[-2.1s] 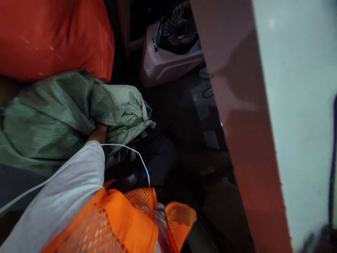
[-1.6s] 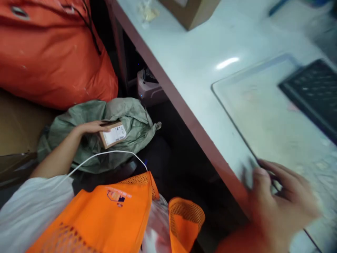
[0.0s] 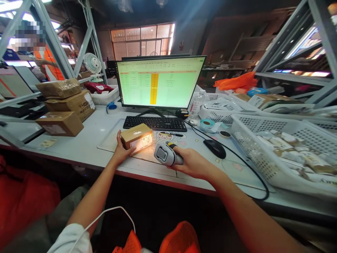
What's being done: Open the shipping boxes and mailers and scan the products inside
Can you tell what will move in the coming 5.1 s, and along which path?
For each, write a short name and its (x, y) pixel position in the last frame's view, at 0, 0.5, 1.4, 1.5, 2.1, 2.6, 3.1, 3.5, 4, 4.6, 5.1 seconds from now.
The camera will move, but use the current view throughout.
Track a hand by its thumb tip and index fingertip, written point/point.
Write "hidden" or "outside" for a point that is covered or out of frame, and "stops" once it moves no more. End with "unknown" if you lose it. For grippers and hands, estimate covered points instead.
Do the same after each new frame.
small cardboard shipping box: (137, 139) (138, 139) (139, 138) (139, 138) (139, 139) (140, 141) (142, 142) (145, 143) (122, 138) (129, 145) (129, 144)
gray barcode scanner: (168, 155) (191, 143) hidden hidden (196, 144) stops
black and yellow utility knife: (172, 145) (172, 145) (172, 145) (172, 145) (181, 155) (175, 142) (183, 141) (182, 146) (176, 150) (163, 154) (162, 163)
left hand: (135, 147)/(119, 130) (136, 148)/(120, 131) (137, 148)/(120, 130) (137, 148)/(120, 130) (137, 147)/(120, 130) (137, 152)/(129, 136) (138, 154)/(129, 134) (139, 154)/(129, 133) (124, 145)/(122, 127) (136, 150)/(142, 136) (136, 150)/(141, 134)
right hand: (170, 165)/(171, 156) (187, 144)/(196, 145) (165, 126)/(170, 127) (165, 129)/(170, 129) (170, 142)/(167, 140) (158, 134)/(157, 135) (161, 136)/(160, 139) (163, 140)/(158, 140) (159, 139)/(156, 138) (148, 146)/(143, 138) (147, 152)/(143, 147)

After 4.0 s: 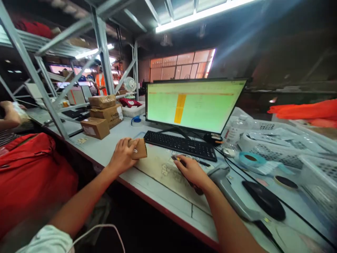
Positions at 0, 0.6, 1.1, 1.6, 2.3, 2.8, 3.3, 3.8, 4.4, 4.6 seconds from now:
small cardboard shipping box: (136, 148) (141, 157) (141, 157) (153, 161) (151, 170) (151, 168) (148, 169) (153, 168) (154, 164) (154, 164)
black and yellow utility knife: (189, 176) (172, 176) (170, 186) (182, 161) (153, 145) (166, 149) (191, 173) (188, 177) stops
left hand: (137, 157)/(138, 138) (147, 165)/(155, 151) (147, 165)/(155, 150) (149, 169)/(144, 143) (141, 176)/(142, 153) (139, 179)/(142, 150) (146, 173)/(142, 148) (156, 173)/(153, 163) (154, 171)/(153, 164) (152, 167)/(155, 161)
right hand: (174, 160)/(171, 158) (161, 164)/(157, 154) (159, 171)/(155, 164) (173, 160)/(165, 153) (140, 152)/(142, 154) (157, 158)/(158, 163) (186, 170)/(183, 167) (157, 158)/(156, 152) (157, 145)/(164, 152) (157, 145)/(164, 152)

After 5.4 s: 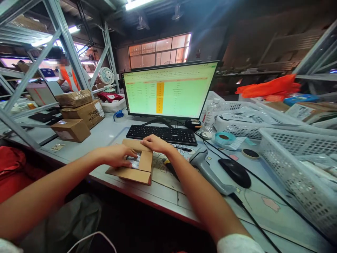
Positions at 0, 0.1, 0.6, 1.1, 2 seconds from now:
small cardboard shipping box: (136, 164) (136, 164) (133, 167) (134, 166) (140, 172)
round white container in plastic wrap: (134, 161) (134, 159) (133, 160) (131, 160) (113, 153)
left hand: (131, 165)/(138, 160) (131, 163)/(138, 160) (129, 160)/(134, 158) (132, 166)/(140, 159) (109, 149)/(110, 153)
right hand: (140, 141)/(147, 147) (141, 141)/(147, 147) (139, 148)/(136, 149) (151, 177)/(133, 170) (168, 177)/(160, 174)

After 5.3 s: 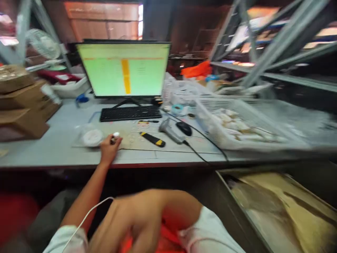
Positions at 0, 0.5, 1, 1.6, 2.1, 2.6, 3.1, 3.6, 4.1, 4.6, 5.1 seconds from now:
gray barcode scanner: (171, 131) (171, 131) (171, 131) (171, 131) (171, 131) (171, 131) (171, 131) (171, 131) (171, 131) (163, 127) (127, 147)
round white container in plastic wrap: (92, 138) (92, 138) (93, 138) (96, 141) (107, 146) (105, 146) (105, 146) (109, 149) (106, 143) (102, 145) (102, 147)
small bottle with white cap: (115, 138) (120, 135) (122, 125) stops
left hand: (121, 139)/(117, 140) (121, 141)/(119, 137) (94, 137)/(84, 132) (78, 128)/(78, 132) (101, 134)/(99, 138) (96, 134)/(98, 137) (99, 129)/(103, 137) (100, 131)/(102, 131) (110, 145)/(101, 135) (105, 142)/(103, 140) (105, 144)/(103, 141)

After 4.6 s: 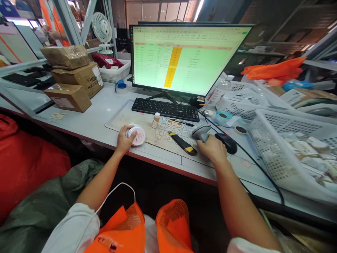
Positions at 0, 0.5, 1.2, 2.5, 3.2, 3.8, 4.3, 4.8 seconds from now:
gray barcode scanner: (202, 135) (158, 144) (194, 134) (196, 142) (192, 140) (198, 134) (204, 146) (204, 146)
round white container in plastic wrap: (136, 135) (137, 137) (130, 128) stops
small bottle with white cap: (156, 120) (156, 120) (158, 121) (157, 127) (163, 127) (152, 123) stops
left hand: (135, 131)/(134, 128) (135, 134)/(134, 129) (161, 120)/(160, 114) (156, 123)/(159, 124) (161, 123)/(163, 123) (153, 121)/(157, 122) unknown
right hand: (199, 142)/(207, 139) (167, 153)/(167, 150) (193, 142)/(195, 143) (194, 150)/(190, 149) (192, 149)/(190, 148) (196, 142)/(199, 139) (220, 139)/(227, 132) (223, 142)/(225, 135)

